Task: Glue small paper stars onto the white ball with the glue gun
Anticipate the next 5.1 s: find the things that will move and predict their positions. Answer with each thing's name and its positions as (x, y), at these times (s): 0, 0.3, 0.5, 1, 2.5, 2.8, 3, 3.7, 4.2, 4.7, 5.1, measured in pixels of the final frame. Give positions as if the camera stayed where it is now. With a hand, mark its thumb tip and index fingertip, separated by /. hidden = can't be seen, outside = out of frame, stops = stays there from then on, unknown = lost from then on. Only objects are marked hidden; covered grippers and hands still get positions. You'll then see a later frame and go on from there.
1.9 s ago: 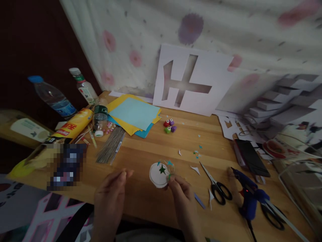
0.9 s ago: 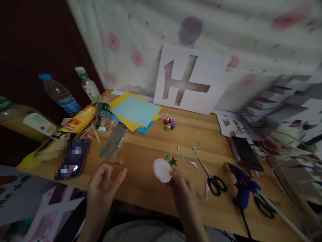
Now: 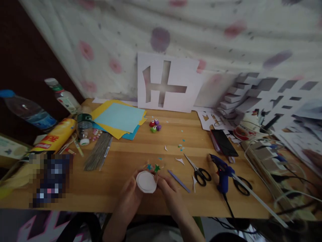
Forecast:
white round craft piece with wired stars: (146, 182) (147, 172) (146, 167) (139, 160) (141, 166) (141, 168) (141, 168) (143, 168) stops
blue hot glue gun: (223, 169) (223, 169) (223, 169) (223, 169) (183, 179) (180, 178) (178, 178) (179, 179) stops
left hand: (133, 173)/(146, 166) (139, 172)/(149, 165) (138, 167)/(143, 158) (132, 160)/(136, 153) (137, 170)/(139, 159) (135, 175)/(138, 161) (136, 175)/(138, 160) (137, 173)/(142, 160) (137, 174)/(141, 161) (137, 172)/(141, 159) (134, 173)/(141, 162)
right hand: (154, 174)/(152, 184) (155, 167)/(151, 175) (156, 161)/(150, 174) (192, 178)/(199, 197) (180, 184)/(177, 185) unknown

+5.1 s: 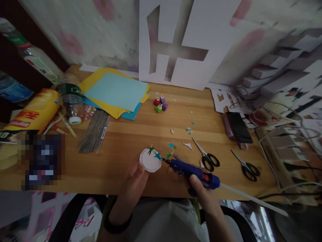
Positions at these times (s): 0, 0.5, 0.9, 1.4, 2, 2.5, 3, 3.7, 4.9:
white round craft piece with wired stars: (150, 159) (151, 159) (153, 161) (151, 156) (147, 150) (156, 174) (160, 188) (178, 169) (178, 162)
blue hot glue gun: (194, 174) (194, 175) (195, 174) (238, 167) (238, 158) stops
left hand: (139, 163)/(146, 149) (140, 162)/(146, 148) (141, 162)/(148, 150) (139, 152)/(150, 147) (139, 148)/(146, 143) (148, 178)/(157, 162) (147, 193)/(157, 173) (61, 147)/(28, 157) (124, 149)/(123, 151)
right hand: (189, 173)/(186, 176) (190, 176)/(184, 179) (195, 173)/(189, 188) (225, 162)/(223, 165) (227, 182)/(232, 191) (175, 176)/(167, 180) (171, 185)/(171, 191) (188, 168)/(186, 178) (189, 162)/(188, 173)

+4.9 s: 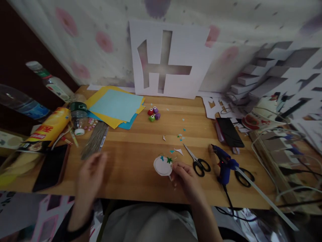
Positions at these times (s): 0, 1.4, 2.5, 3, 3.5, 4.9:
white round craft piece with wired stars: (163, 165) (148, 139) (155, 120) (156, 120) (156, 120) (156, 123)
purple-blue tweezers: hidden (197, 142) (196, 133) (196, 139) (194, 136) (186, 135)
left hand: (116, 154)/(117, 157) (146, 138)/(145, 142) (155, 119)/(152, 125) (156, 119)/(152, 125) (156, 119)/(152, 124) (153, 121)/(152, 126)
right hand: (172, 165)/(173, 176) (191, 141)/(192, 142) (190, 129)/(192, 128) (194, 137)/(191, 137) (191, 136)/(190, 136) (183, 133)/(182, 135)

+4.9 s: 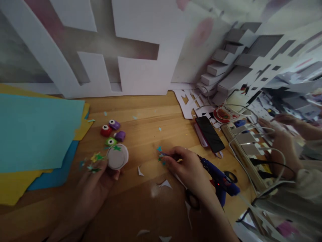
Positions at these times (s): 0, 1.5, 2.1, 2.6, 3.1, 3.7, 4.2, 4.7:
purple-blue tweezers: (169, 156) (136, 168) (135, 170) (135, 171) (138, 174) (144, 156) (141, 158) (141, 159)
small blue paper star: (159, 149) (126, 159) (125, 159) (125, 160) (123, 156) (126, 161) stops
left hand: (110, 159)/(111, 163) (111, 159)/(114, 165) (110, 158)/(114, 165) (110, 159)/(114, 166) (109, 158)/(113, 165) (111, 161)/(119, 158) (108, 163)/(114, 163) (111, 162)/(117, 164)
right hand: (165, 157)/(164, 159) (127, 173)/(135, 170) (126, 176)/(132, 171) (125, 178)/(131, 171) (128, 180)/(135, 176) (123, 161)/(133, 161) (121, 166)/(131, 165) (122, 166)/(131, 165)

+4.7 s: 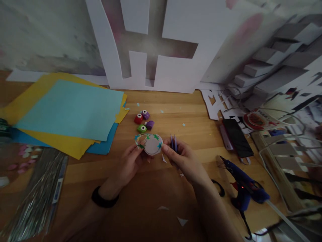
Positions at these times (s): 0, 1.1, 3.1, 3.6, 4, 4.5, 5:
white round craft piece with wired stars: (153, 145) outside outside outside outside outside (163, 178)
purple-blue tweezers: (174, 145) hidden hidden hidden hidden hidden (241, 232)
small blue paper star: (159, 146) outside outside (315, 241) outside (201, 201) (153, 173)
left hand: (147, 143)/(149, 146) outside outside/(141, 217) unknown
right hand: (160, 146)/(162, 149) outside/(214, 221) unknown

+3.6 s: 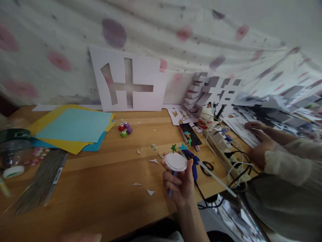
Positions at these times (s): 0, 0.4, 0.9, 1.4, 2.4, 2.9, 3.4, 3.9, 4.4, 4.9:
white round craft piece with wired stars: (176, 161) (172, 159) (141, 173) (134, 155) (132, 149) (132, 154) (137, 158) stops
blue hot glue gun: (193, 160) (193, 160) (193, 160) (193, 160) (193, 160) (198, 164) (160, 167) stops
purple-blue tweezers: (171, 190) (171, 186) (161, 163) (156, 152) (143, 150) stops
small blue paper star: (183, 148) (178, 154) (148, 152) (127, 151) (125, 144) (129, 149) (134, 154) stops
right hand: (188, 158)/(170, 153) (182, 154)/(164, 157) (150, 156)/(140, 173) (153, 155)/(145, 165) (184, 168)/(197, 170) (189, 159)/(188, 164) (148, 170)/(158, 173) (147, 169)/(159, 173) (146, 169)/(158, 173) (150, 168)/(154, 166)

